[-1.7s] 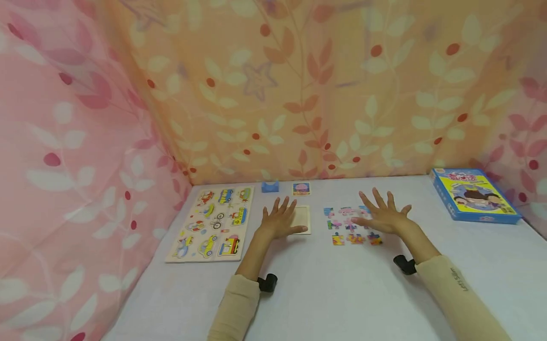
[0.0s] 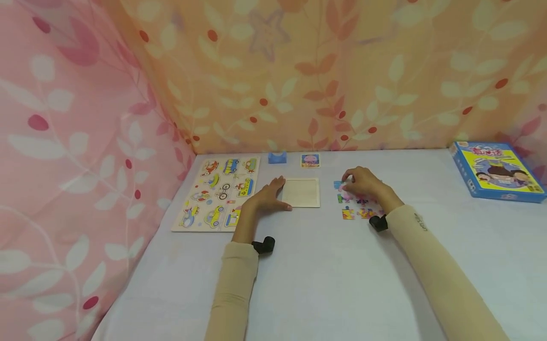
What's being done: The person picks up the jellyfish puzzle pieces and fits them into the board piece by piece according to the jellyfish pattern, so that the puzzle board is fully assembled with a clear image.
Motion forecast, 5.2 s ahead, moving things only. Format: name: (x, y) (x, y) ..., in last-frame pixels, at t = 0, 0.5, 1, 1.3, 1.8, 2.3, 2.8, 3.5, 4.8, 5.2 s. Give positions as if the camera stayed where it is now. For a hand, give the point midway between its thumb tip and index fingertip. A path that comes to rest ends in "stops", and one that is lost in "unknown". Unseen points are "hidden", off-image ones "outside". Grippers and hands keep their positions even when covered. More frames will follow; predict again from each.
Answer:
blue jigsaw corner piece with pink patch: (338, 185) (317, 181) (294, 184) stops
pink and pale blue jigsaw edge piece: (358, 185) (358, 185) (358, 185) (358, 185) (358, 185) (358, 185) (358, 185) (359, 185) (326, 176) (304, 181)
right hand: (343, 185) (321, 181) (297, 183) (295, 183) (294, 182) (310, 170) (363, 171) (361, 184) (327, 177) (306, 180)

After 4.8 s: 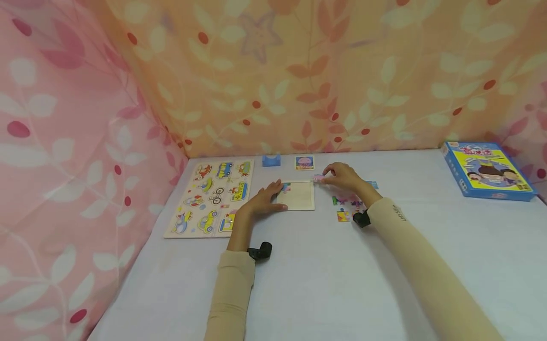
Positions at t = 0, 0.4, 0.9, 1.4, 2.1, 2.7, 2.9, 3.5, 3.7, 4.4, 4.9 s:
pink and pale blue jigsaw edge piece: (320, 178) (299, 183) stops
right hand: (322, 179) (301, 183) (299, 184) (296, 183) (293, 184) (300, 178) (309, 172) (361, 171) (372, 176) (376, 184) (376, 184)

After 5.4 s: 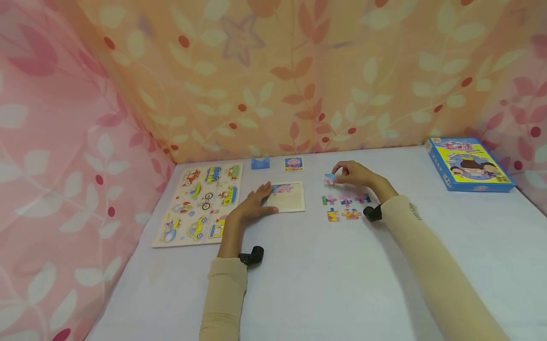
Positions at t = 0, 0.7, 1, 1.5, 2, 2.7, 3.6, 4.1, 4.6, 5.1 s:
blue and pink jigsaw corner piece: (331, 178) (297, 185) stops
green and pink jigsaw edge piece: (329, 200) (329, 200) (329, 200) (329, 200) (329, 200) (329, 200) (329, 200) (328, 200) (328, 200) (314, 193)
right hand: (334, 178) (297, 185) (296, 185) (291, 186) (292, 188) (293, 187) (333, 192) (330, 201) (330, 200) (317, 193)

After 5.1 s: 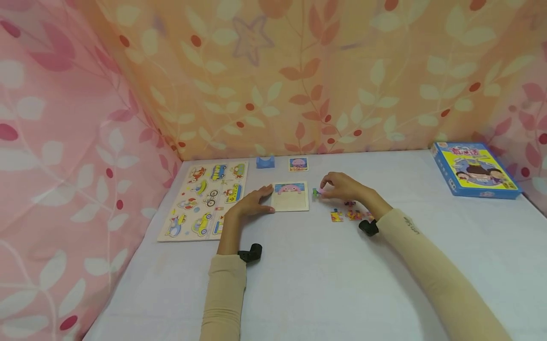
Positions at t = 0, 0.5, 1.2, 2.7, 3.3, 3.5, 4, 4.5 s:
green and pink jigsaw edge piece: (318, 193) (298, 193) (280, 194) stops
right hand: (321, 193) (301, 192) (283, 195) (280, 192) (321, 175) (342, 176) (355, 193) (353, 202)

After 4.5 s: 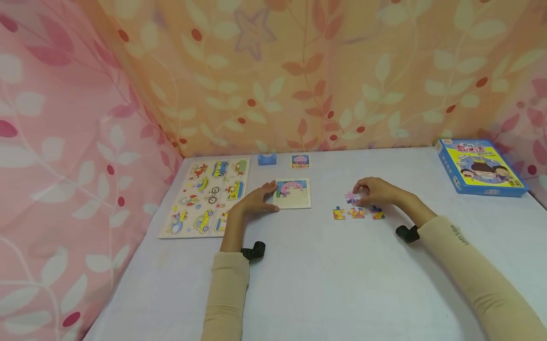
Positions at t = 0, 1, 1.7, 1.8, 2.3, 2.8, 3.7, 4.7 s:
pink jigsaw center piece: (352, 198) (343, 192) (298, 190) (296, 191) (290, 192) stops
right hand: (356, 200) (345, 192) (302, 190) (299, 191) (291, 192) (290, 193) (299, 190) (374, 199)

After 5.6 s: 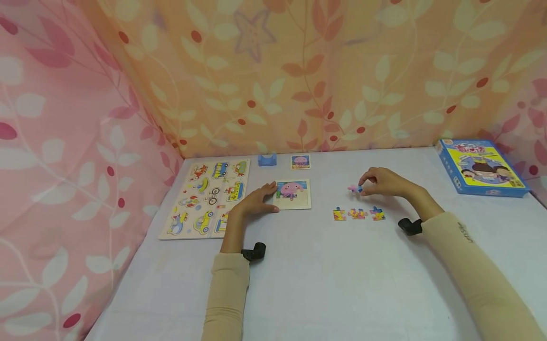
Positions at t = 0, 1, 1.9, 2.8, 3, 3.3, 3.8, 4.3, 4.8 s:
pink and dark blue jigsaw edge piece: (356, 189) (305, 191) stops
right hand: (360, 191) (307, 192) (300, 193) (301, 193) (308, 188) (333, 192) (342, 213) stops

